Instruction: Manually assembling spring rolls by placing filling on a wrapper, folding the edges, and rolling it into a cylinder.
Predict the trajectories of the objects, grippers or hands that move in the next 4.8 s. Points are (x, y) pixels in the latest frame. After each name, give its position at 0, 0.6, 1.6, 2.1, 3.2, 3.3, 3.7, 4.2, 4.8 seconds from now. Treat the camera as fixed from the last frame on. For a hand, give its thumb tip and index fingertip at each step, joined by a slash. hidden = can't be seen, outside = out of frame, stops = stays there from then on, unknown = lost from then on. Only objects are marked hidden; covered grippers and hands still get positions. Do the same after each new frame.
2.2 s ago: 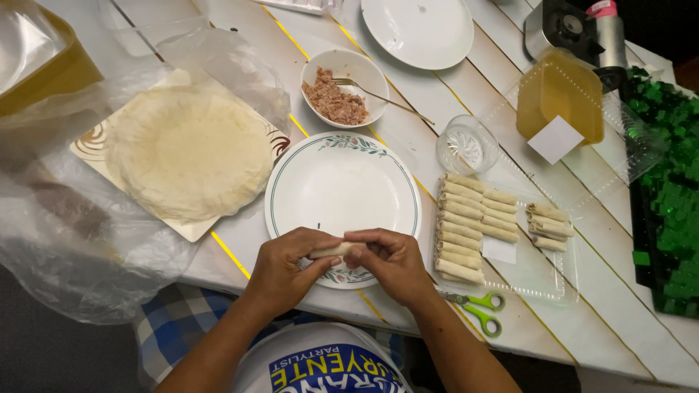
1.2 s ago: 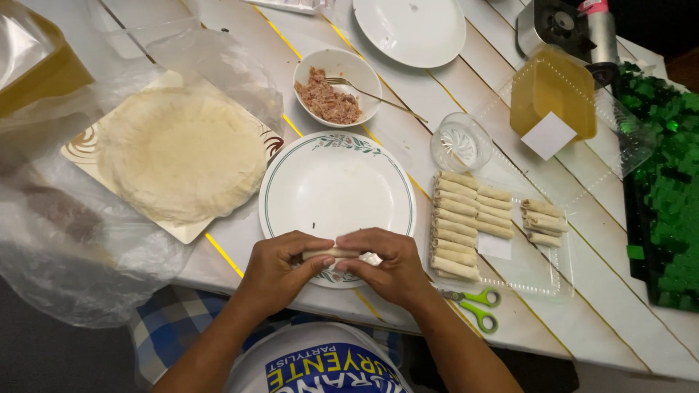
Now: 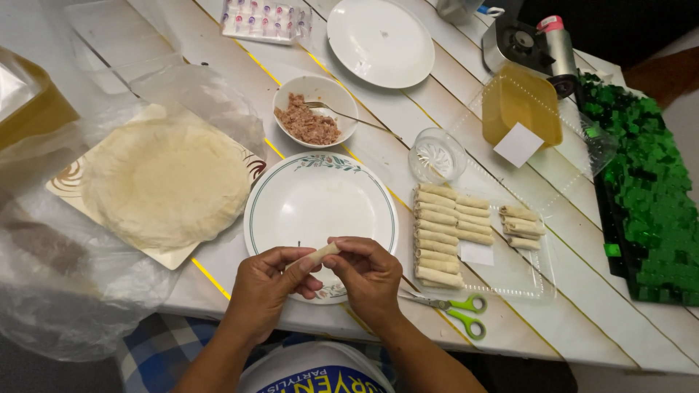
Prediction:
rolled spring roll: (317, 257) (315, 253) (318, 253) (316, 255) (324, 266) (318, 271) (316, 271) stops
left hand: (313, 261)/(318, 254) (311, 258)/(317, 252) (308, 260)/(313, 256) (309, 258)/(315, 256) (315, 268)/(316, 268) (317, 271)/(321, 270) (318, 275)/(321, 266) (310, 276)/(314, 265) (311, 278)/(313, 265)
right hand: (327, 262)/(338, 247) (326, 256)/(334, 244) (323, 266)/(338, 243) (331, 257)/(335, 250) (323, 281)/(320, 248) (324, 277)/(320, 262) (324, 276)/(323, 262) (327, 288)/(330, 248) (327, 280)/(326, 261)

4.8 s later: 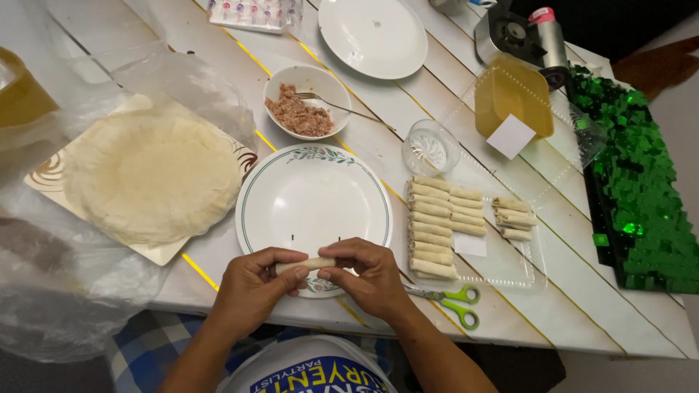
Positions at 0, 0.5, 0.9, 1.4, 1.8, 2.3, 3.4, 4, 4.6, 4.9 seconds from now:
rolled spring roll: (306, 264) (305, 264) (307, 267) (308, 266) (311, 266) (319, 262) (314, 265) (314, 266) (327, 275) (331, 281)
left hand: (305, 272)/(306, 259) (305, 271)/(306, 259) (306, 274)/(308, 261) (308, 272)/(309, 261) (310, 279)/(310, 245) (316, 287)/(314, 246) (309, 275)/(313, 258) (309, 275)/(310, 260) (328, 298)/(323, 268) (332, 296)/(329, 278)
right hand: (321, 273)/(320, 254) (321, 276)/(320, 252) (315, 277)/(316, 263) (317, 279)/(317, 247) (319, 270)/(316, 258) (327, 261)/(323, 252) (315, 275)/(314, 259) (320, 283)/(320, 254) (340, 279)/(337, 263) (348, 286)/(339, 265)

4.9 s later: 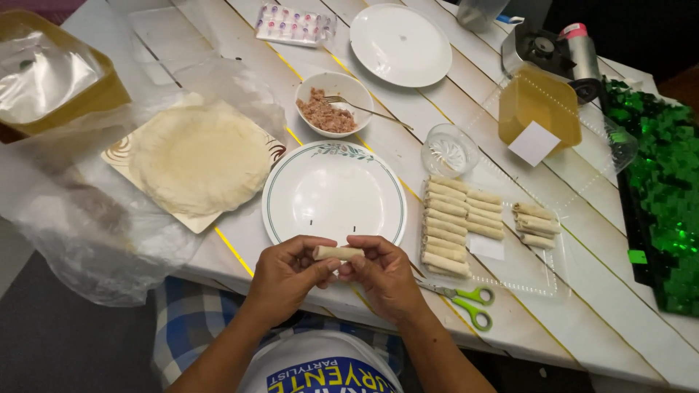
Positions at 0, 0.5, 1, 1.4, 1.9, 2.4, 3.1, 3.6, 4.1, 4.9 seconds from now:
rolled spring roll: (340, 253) (347, 260) (339, 253) (356, 252) (493, 253) (494, 242) (485, 239) (483, 238) (482, 238) (483, 252)
left hand: (339, 265)/(337, 250) (356, 273)/(351, 262) (350, 262)/(344, 256) (354, 261)/(355, 244) (394, 276)/(397, 235) (394, 270)/(396, 236) (390, 273)/(392, 241) (386, 274)/(388, 242) (380, 272)/(381, 242) (353, 260)/(355, 239)
right hand: (355, 260)/(348, 242) (359, 266)/(346, 255) (354, 263)/(347, 251) (373, 261)/(368, 244) (502, 261)/(505, 248) (503, 247)/(503, 238) (491, 248)/(508, 234) (494, 247)/(514, 228) (495, 243)/(511, 228) (466, 216)/(490, 194)

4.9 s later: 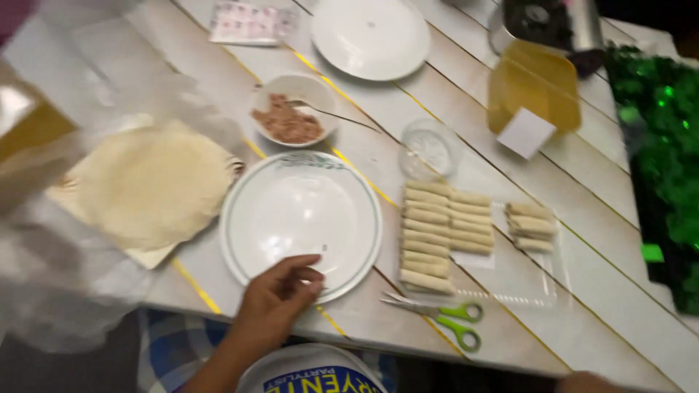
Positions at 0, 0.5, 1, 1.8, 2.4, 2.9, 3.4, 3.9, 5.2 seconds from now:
thin round spring roll wrapper: (153, 186) (153, 186) (153, 186) (153, 186) (153, 186) (153, 186) (153, 186) (150, 191) (157, 199)
left hand: (320, 286)/(319, 261) (243, 300)/(243, 275) (122, 249)/(104, 225) (167, 225)/(162, 203) (164, 223)/(158, 199) (155, 224)/(142, 205) (170, 233)/(159, 201) (192, 210)/(183, 186) (129, 193)/(124, 176)
right hand: (438, 220)/(460, 193) (330, 227)/(353, 185) (224, 208)/(225, 170) (188, 214)/(182, 203) outside outside (305, 41)/(308, 14) (293, 119)/(291, 97) (252, 131)/(249, 109)

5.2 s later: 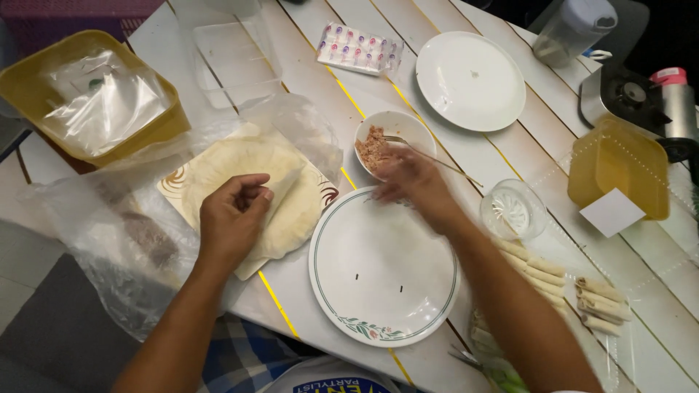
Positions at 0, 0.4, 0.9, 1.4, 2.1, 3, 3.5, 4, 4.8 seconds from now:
thin round spring roll wrapper: (258, 194) (249, 189) (245, 199) (237, 211) (239, 221) (299, 236) (330, 233) (323, 248) (356, 256)
left hand: (267, 196)/(266, 180) (278, 211)/(278, 196) (196, 182)/(208, 142) (195, 189)/(196, 182) (191, 221)/(193, 207) (319, 206)/(321, 207) (331, 199)/(333, 200) (335, 219)/(334, 220) (325, 212)/(321, 215)
right hand: (384, 169)/(382, 147) (281, 164)/(293, 150) (250, 200)/(238, 176) (257, 201)/(249, 178) (306, 231)/(295, 207) (424, 161)/(404, 156) (401, 228)/(355, 229) (403, 208)/(411, 185) (395, 274)/(375, 247)

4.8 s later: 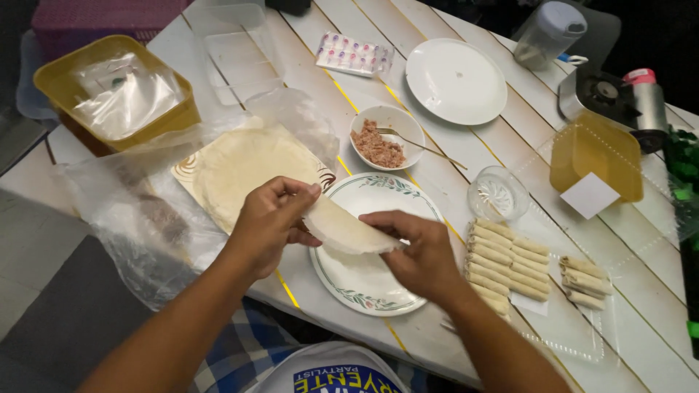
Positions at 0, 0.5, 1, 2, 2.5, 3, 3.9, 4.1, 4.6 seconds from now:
thin round spring roll wrapper: (347, 231) (367, 255) (358, 249) (362, 252) (361, 250) (360, 249) (352, 248) (357, 248) (380, 262)
left hand: (318, 187)/(315, 194) (335, 236)/(336, 222) (339, 216)/(341, 211) (358, 214)/(364, 210) (359, 208)/(365, 203) (360, 207)/(366, 199) (342, 240)/(338, 216) (342, 241)/(338, 217) (377, 258)/(380, 237)
right hand: (381, 244)/(363, 218) (372, 234)/(362, 229) (375, 242)/(371, 240) (392, 246)/(384, 251) (386, 253)/(378, 250) (386, 248)/(383, 232) (364, 249)/(367, 229) (380, 248)/(382, 229) (392, 251)/(398, 230)

